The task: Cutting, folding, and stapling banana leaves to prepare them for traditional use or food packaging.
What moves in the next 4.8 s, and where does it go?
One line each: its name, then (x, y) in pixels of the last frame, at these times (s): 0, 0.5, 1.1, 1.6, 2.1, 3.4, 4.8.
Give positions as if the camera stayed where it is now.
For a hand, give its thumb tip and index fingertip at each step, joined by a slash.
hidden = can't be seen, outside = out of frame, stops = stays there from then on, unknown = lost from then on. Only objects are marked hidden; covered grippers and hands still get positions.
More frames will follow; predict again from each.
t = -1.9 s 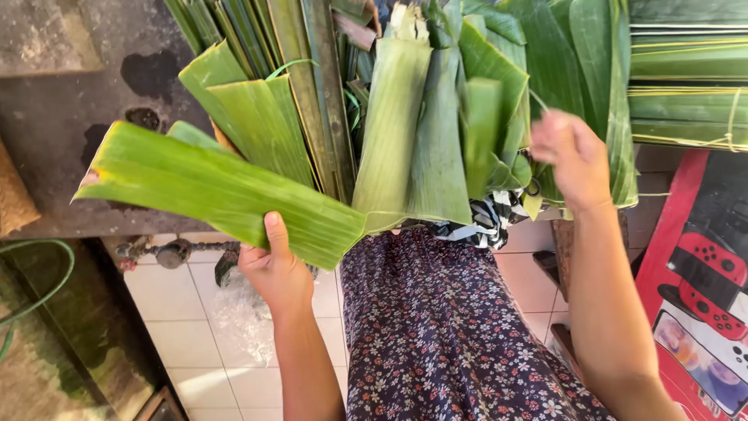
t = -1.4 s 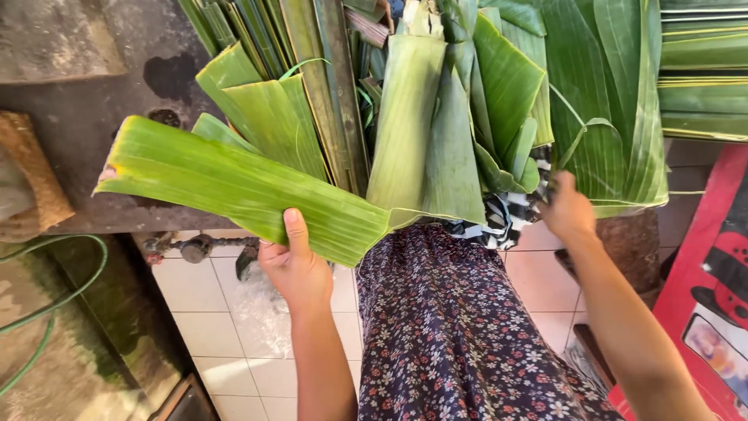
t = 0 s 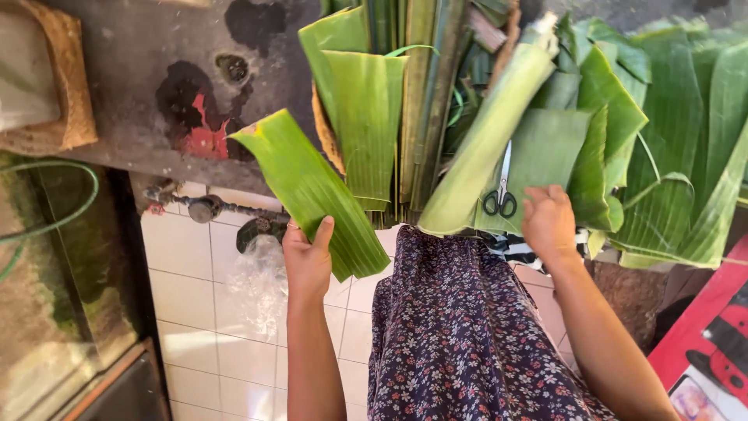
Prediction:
long bright green banana leaf piece: (313, 196) (256, 277) (336, 219) (340, 240) (304, 253) (302, 216) outside
tapered green banana leaf piece: (366, 126) (360, 110) (385, 135) (308, 231) (265, 254) (291, 210) outside
rectangular green banana leaf piece: (331, 44) (331, 44) (331, 44) (331, 44) (354, 92) (298, 217) outside
left hand: (329, 218)/(320, 203) (277, 297)/(271, 268) (340, 237)/(342, 221) (346, 239)/(347, 227) (308, 258)/(310, 251) (298, 196)/(289, 188) unknown
right hand: (526, 204)/(527, 193) (371, 167)/(399, 153) (435, 159)/(431, 145) (373, 221)/(377, 210) (384, 124)/(397, 114) (304, 181)/(297, 175) outside

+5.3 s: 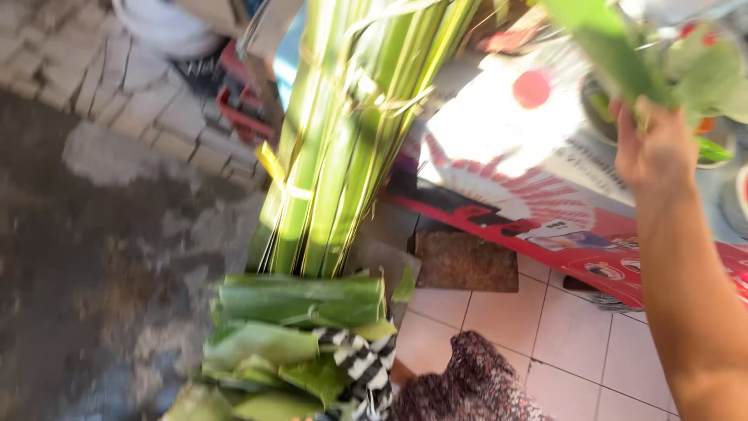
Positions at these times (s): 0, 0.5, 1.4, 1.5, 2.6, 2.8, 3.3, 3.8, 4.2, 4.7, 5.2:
black-handled scissors: (346, 409) (346, 409) hidden hidden (353, 361) (343, 344) (337, 345) (322, 349) stops
curled stack of pale banana leaves: (275, 407) outside (302, 408) (306, 398) (311, 374) (308, 379) (310, 378) (301, 393) (293, 401) (291, 403) (305, 387)
narrow pale banana leaf strip: hidden hidden hidden hidden (316, 366) (316, 366) (318, 358) (309, 375) (298, 387) (296, 383) (381, 412)
pale wedge-shaped banana leaf piece: hidden hidden hidden hidden hidden hidden hidden (297, 362) (300, 358) (279, 373) hidden
right hand: (646, 100)/(658, 88) (438, 261)/(437, 248) outside/(329, 410) outside/(337, 395) (364, 382)/(360, 371) (350, 364)/(349, 356) (348, 367)/(338, 342) (330, 385)/(314, 374) (337, 393)/(320, 380) (310, 418)/(307, 420) outside

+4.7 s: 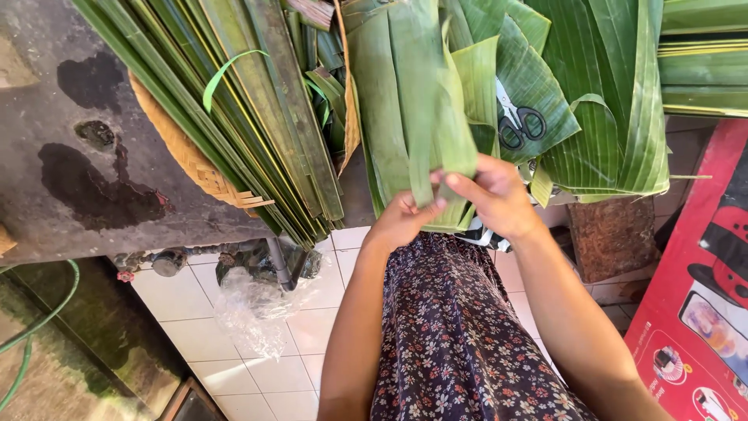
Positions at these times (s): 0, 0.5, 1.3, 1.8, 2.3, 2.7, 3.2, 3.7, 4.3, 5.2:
curled stack of pale banana leaves: (397, 111) (415, 110) (432, 103) (372, 113) (428, 107) (402, 107) (378, 115) (383, 128) stops
narrow pale banana leaf strip: (450, 111) (568, 290) outside hidden hidden hidden hidden hidden hidden hidden
dark green banana leaf strip: hidden hidden hidden hidden hidden (458, 80) (456, 101) (458, 103) (460, 116) (669, 257)
left hand: (444, 209)/(449, 204) (483, 177)/(471, 172) (469, 157)/(474, 157) (391, 183)/(389, 169) (409, 177)/(407, 165) (436, 181)/(413, 147) (439, 173)/(437, 138) (432, 166)/(445, 131) (450, 174)/(449, 130) (457, 198)/(448, 146)
right hand: (453, 177)/(441, 169) (514, 274)/(518, 266) outside unknown

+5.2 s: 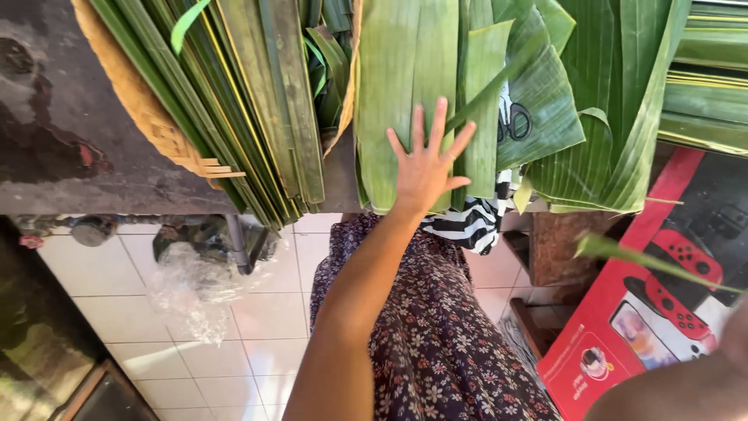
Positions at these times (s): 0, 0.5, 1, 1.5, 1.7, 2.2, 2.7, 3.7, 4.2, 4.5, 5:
curled stack of pale banana leaves: (407, 94) (407, 94) (401, 106) (412, 114) (422, 115) stops
dark green banana leaf strip: (660, 263) (501, 156) hidden hidden hidden hidden hidden hidden hidden hidden hidden
wide pale banana leaf strip: hidden (389, 89) (393, 95) (413, 97) (421, 99) (418, 106) (424, 102) (540, 261) (628, 254) (722, 247) (657, 252)
left hand: (469, 185)/(472, 126) (404, 172)/(369, 148) (416, 180)/(360, 146) (409, 145)/(384, 135) (404, 146)/(400, 140) (406, 151)/(404, 148) (406, 144)/(399, 143) (421, 183)/(422, 147) (447, 206)/(427, 180) (692, 356)/(658, 253) (702, 299)/(732, 286)
right hand: (744, 290)/(718, 295) (490, 166)/(484, 158) (450, 135)/(431, 123) (448, 112)/(430, 111) (417, 132)/(416, 127) (416, 131)/(418, 129) (420, 136)/(420, 132) (520, 282)/(520, 275) unknown

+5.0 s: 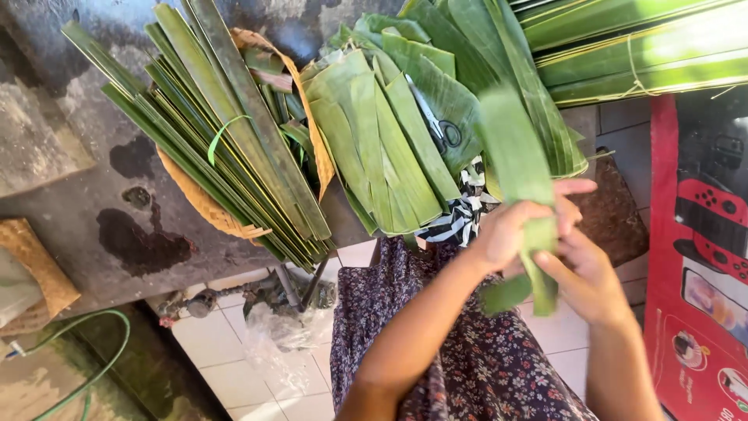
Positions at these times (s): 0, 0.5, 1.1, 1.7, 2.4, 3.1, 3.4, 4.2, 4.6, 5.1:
wide pale banana leaf strip: (520, 187) (470, 152) (371, 129) (531, 156) outside (624, 186) (558, 149) hidden hidden hidden
left hand: (543, 207)/(578, 194) (384, 171)/(371, 171) (395, 230)/(379, 188) (376, 216)/(389, 188) (479, 250)/(502, 227) (526, 185)/(563, 181) (572, 189)/(592, 204) (444, 250)/(449, 236) (398, 225)/(382, 211) (400, 174)/(346, 168)
right hand: (544, 254)/(541, 237) (468, 185)/(467, 172) (395, 181)/(401, 164) (518, 208)/(526, 204) (731, 263)/(740, 242) (640, 192)/(669, 144) (577, 237)/(606, 209) unknown

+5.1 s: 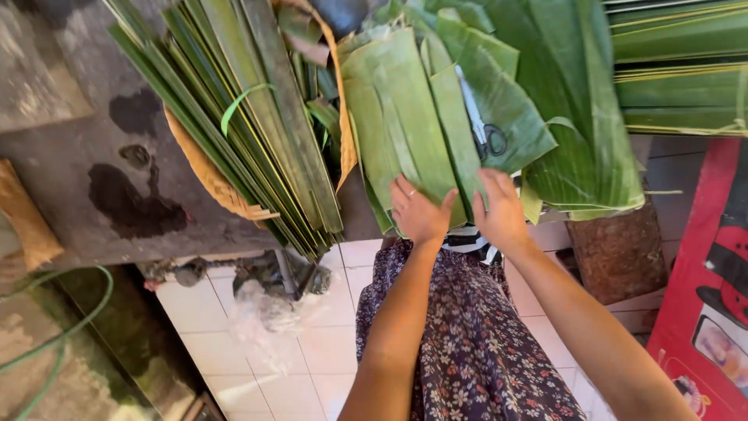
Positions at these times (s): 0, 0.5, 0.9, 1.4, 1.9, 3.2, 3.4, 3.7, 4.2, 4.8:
pale wedge-shaped banana leaf piece: (458, 134) (463, 135) (480, 136) (487, 137) (483, 139) (465, 139) (465, 139) (465, 139) (474, 141) (488, 144)
left hand: (456, 192)/(395, 177) (453, 198)/(395, 177) (461, 198)/(418, 152) (456, 182)/(477, 154) (458, 179)/(473, 151) (399, 187)/(367, 186) (400, 179)/(390, 177) (413, 188)/(390, 179) (408, 200)/(388, 182) (456, 186)/(477, 156)
right hand: (476, 194)/(479, 170) (473, 161)/(481, 162) (493, 167)/(498, 165) stops

